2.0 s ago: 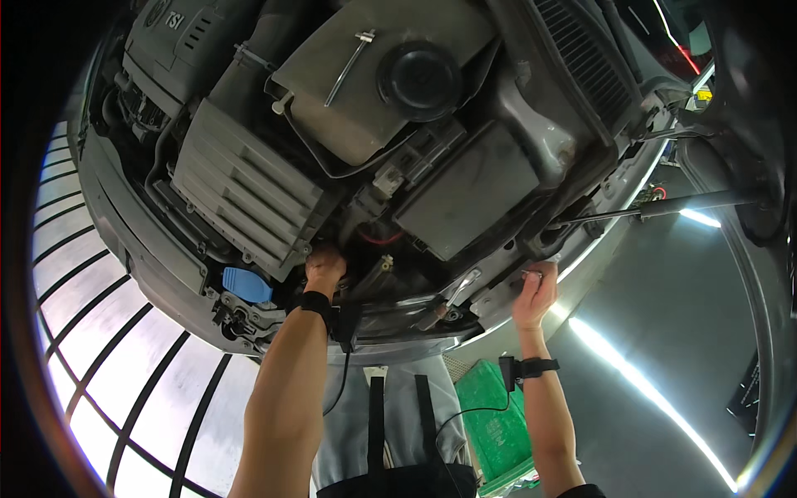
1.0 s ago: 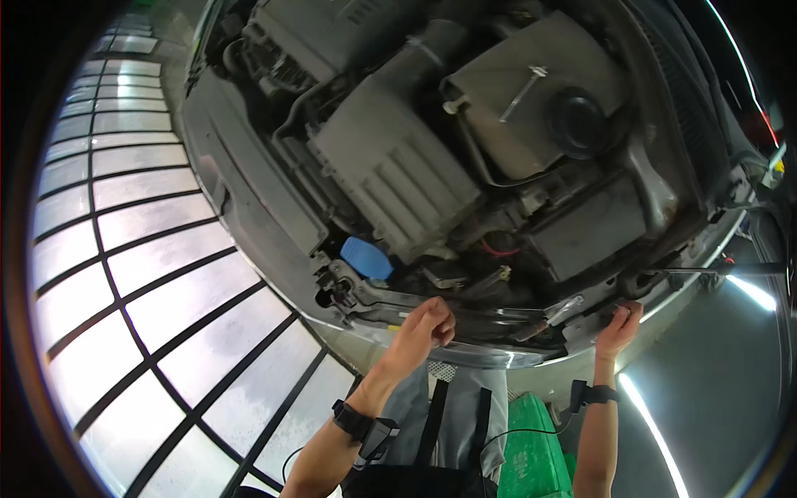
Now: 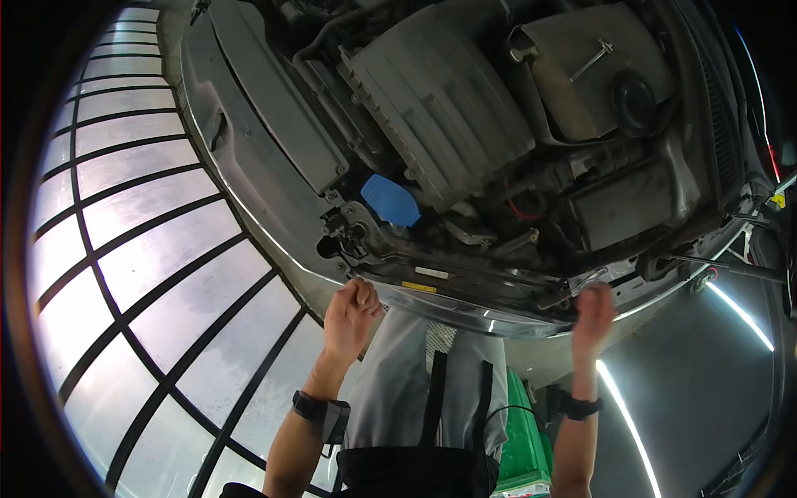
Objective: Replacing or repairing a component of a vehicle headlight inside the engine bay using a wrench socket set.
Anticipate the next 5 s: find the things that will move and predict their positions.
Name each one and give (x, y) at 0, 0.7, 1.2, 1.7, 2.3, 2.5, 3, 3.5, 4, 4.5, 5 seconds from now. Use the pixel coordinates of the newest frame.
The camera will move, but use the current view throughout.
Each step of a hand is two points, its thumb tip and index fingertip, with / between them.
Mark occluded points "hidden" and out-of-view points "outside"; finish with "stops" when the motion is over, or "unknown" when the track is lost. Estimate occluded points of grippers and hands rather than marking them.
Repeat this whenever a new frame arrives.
small dark bolt: (436, 293) (423, 291) (428, 291) (431, 231) hidden hidden hidden hidden hidden hidden hidden
left hand: (352, 280)/(359, 300) (417, 290)/(421, 291) (421, 291)/(426, 291) (431, 238)/(434, 234) (443, 227)/(438, 228) (434, 227)/(427, 229) (451, 239)/(445, 228) (438, 220)/(435, 223) stops
right hand: (588, 290)/(584, 291) (445, 216)/(447, 212) (452, 212)/(455, 208) (447, 216)/(443, 205) (457, 213)/(461, 208) (440, 208)/(441, 199) (438, 206)/(441, 198) (440, 208)/(439, 206) (438, 200)/(440, 195) (439, 203)/(440, 201) (432, 208)/(433, 205)

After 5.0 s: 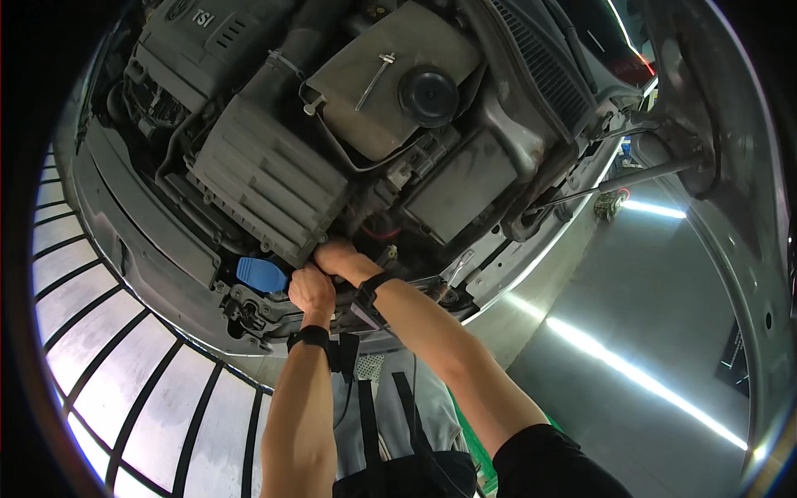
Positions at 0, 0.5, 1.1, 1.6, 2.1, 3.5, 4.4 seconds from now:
right hand: (313, 258)/(315, 254) (316, 253)/(317, 251) (304, 263)/(305, 262) (313, 259)/(314, 259) (317, 263)/(320, 262) (554, 240)/(547, 245) (553, 238)/(545, 245)

